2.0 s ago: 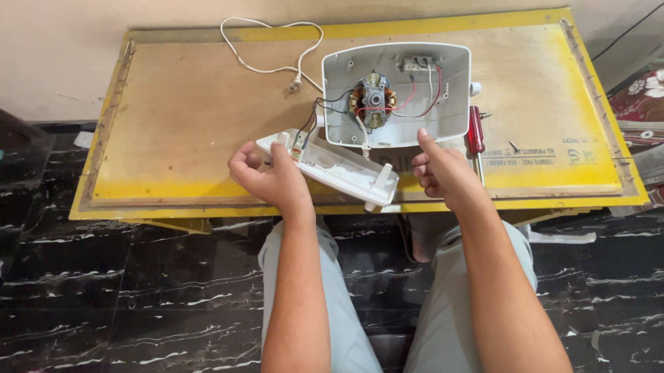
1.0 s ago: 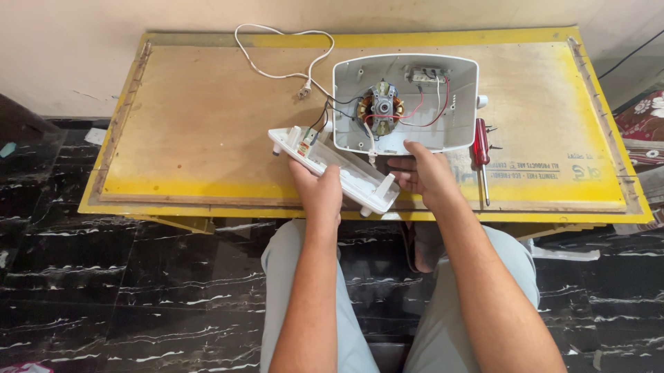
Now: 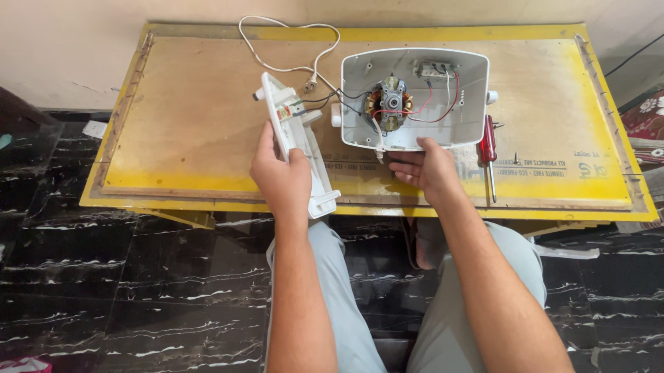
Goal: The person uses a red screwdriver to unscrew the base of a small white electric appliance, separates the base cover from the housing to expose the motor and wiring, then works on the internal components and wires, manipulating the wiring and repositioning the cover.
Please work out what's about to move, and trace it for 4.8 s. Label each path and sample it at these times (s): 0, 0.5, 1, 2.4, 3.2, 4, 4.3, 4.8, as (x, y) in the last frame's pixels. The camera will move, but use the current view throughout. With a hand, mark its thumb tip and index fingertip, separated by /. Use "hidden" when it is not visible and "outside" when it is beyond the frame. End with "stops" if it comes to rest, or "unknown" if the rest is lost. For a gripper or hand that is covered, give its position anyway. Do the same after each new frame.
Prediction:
white plastic base cover: (298, 145) (293, 133) (305, 132) (316, 142) (320, 134) stops
white appliance housing with motor: (414, 99) (409, 121) (418, 134) stops
red-handled screwdriver: (490, 154) (490, 154) (490, 154) (486, 149) (533, 114) (467, 114) (436, 130) (441, 128)
left hand: (291, 151)/(271, 119) (287, 139)/(268, 107) (294, 130)/(277, 106) (294, 132)/(270, 112) (374, 122)/(371, 114) (417, 106)/(415, 93) (411, 100)/(405, 77) (416, 98)/(408, 69)
right hand: (421, 139)/(405, 144) (423, 165)/(415, 167) (419, 169)/(411, 193) (483, 169)/(493, 170) (513, 125)/(533, 121) (544, 97)/(497, 102) (458, 132)/(444, 130) (462, 138)/(447, 125)

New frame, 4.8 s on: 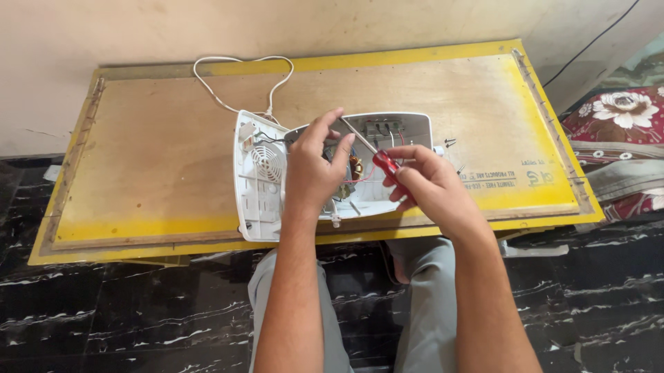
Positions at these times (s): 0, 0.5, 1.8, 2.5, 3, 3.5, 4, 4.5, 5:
red-handled screwdriver: (383, 161) (398, 170) (375, 172) (372, 173) (374, 169) stops
left hand: (351, 137)/(340, 110) (357, 149)/(353, 126) (362, 152)/(352, 132) (361, 152)/(359, 139) (350, 152)/(353, 142) (351, 155)/(354, 140) (352, 150)/(358, 136) (354, 149)/(356, 130) (348, 127)/(350, 95)
right hand: (400, 171)/(387, 158) (410, 180)/(401, 173) (379, 183)/(382, 167) (374, 183)/(381, 163) (374, 177)/(375, 164) (373, 177)/(383, 174) (371, 182)/(380, 171) (369, 179)/(374, 163) (377, 180)/(383, 160)

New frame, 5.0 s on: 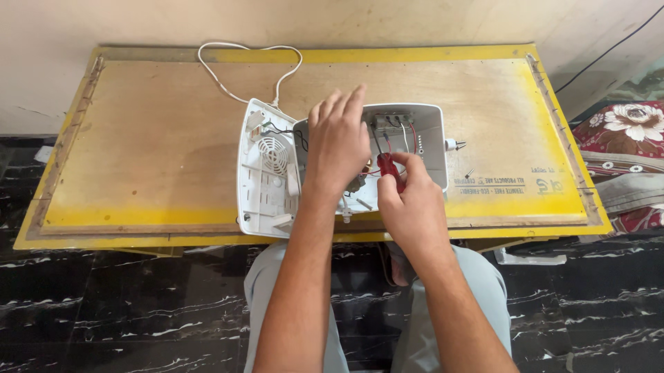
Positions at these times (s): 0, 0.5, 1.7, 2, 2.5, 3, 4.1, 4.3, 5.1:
left hand: (362, 120)/(366, 85) (355, 125)/(370, 111) (357, 125)/(370, 106) (355, 125)/(370, 105) (359, 126)/(369, 128) (363, 139)/(363, 132) stops
right hand: (390, 175)/(396, 156) (383, 175)/(392, 164) (386, 177)/(397, 158) (387, 180)/(394, 171) (389, 178)/(402, 165) (388, 182)/(397, 151) (386, 187)/(397, 164) (389, 179)/(399, 159) (386, 175)/(390, 163)

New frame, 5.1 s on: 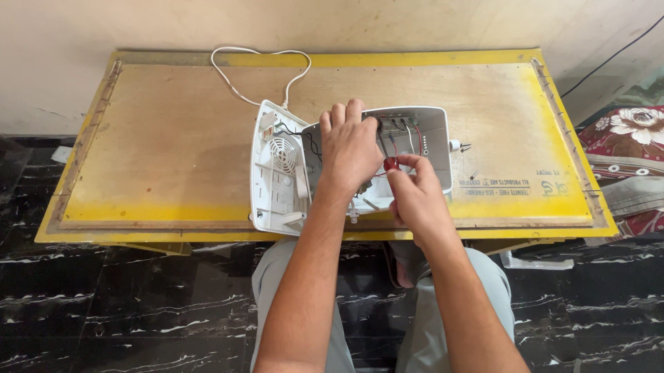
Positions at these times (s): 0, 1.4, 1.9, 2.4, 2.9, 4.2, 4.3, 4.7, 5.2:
right hand: (393, 174)/(397, 163) (396, 167)/(411, 152) (398, 170)/(404, 150) (397, 176)/(404, 150) (399, 180)/(409, 156) (397, 176)/(400, 171) (398, 176)/(403, 168) stops

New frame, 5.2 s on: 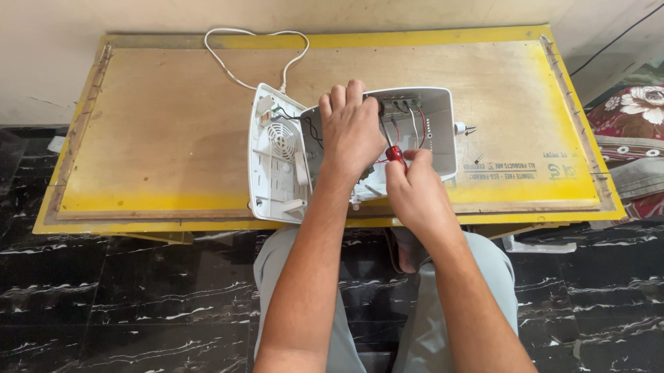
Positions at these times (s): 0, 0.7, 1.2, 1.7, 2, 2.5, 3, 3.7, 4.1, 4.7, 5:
red-handled screwdriver: (394, 154) (394, 154) (400, 151) (399, 150) (398, 150) (398, 150) (396, 150) (398, 148) (400, 148) (417, 141) (426, 140)
left hand: (373, 126)/(371, 117) (371, 124)/(372, 117) (369, 125)/(373, 117) (370, 124)/(372, 118) (369, 124)/(372, 117) (370, 125)/(371, 118) (372, 126)/(373, 118) (371, 125)/(371, 119) (370, 123)/(374, 116) (386, 113)/(384, 108) (390, 114)/(384, 108)
right hand: (393, 161)/(409, 155) (397, 161)/(409, 154) (406, 162)/(413, 153) (403, 160)/(411, 148) (401, 163)/(409, 145) (403, 162)/(408, 152) (401, 166)/(409, 150) (397, 164)/(407, 140) (400, 171)/(410, 139) (420, 164)/(425, 134) (434, 165)/(434, 138)

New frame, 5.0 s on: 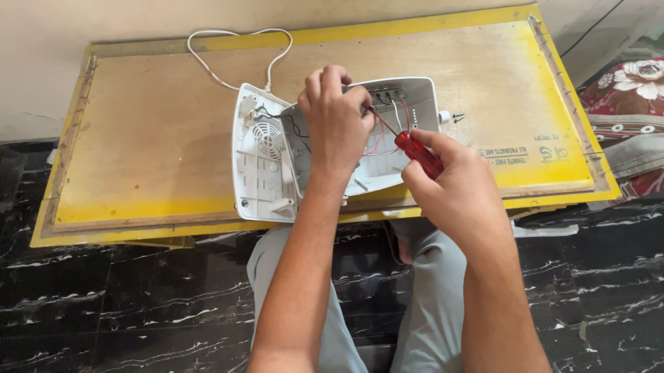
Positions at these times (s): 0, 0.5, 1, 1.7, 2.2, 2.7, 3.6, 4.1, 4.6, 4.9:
red-handled screwdriver: (406, 142) (461, 104) (401, 113) (384, 134) (383, 148) (388, 156) (368, 146) (374, 144) (377, 132) (379, 123)
small dark screw: hidden hidden hidden hidden (398, 138) (400, 134) (454, 150) (462, 149) (462, 155) (463, 160)
left hand: (371, 114)/(365, 109) (388, 109)/(381, 107) (398, 121)/(396, 115) (392, 121)/(394, 116) (390, 134)/(394, 128) (393, 136)/(398, 135) (379, 147)/(385, 133) (382, 147)/(385, 131) (387, 129)/(386, 117) (381, 113)/(377, 102)
right hand: (414, 168)/(414, 139) (477, 116)/(462, 107) (407, 136)/(410, 115) (387, 151)/(395, 131) (397, 147)/(397, 127) (408, 139)/(411, 132) (458, 150)/(461, 147) (455, 155)/(458, 147) (445, 120)/(444, 116) (392, 152)/(400, 141)

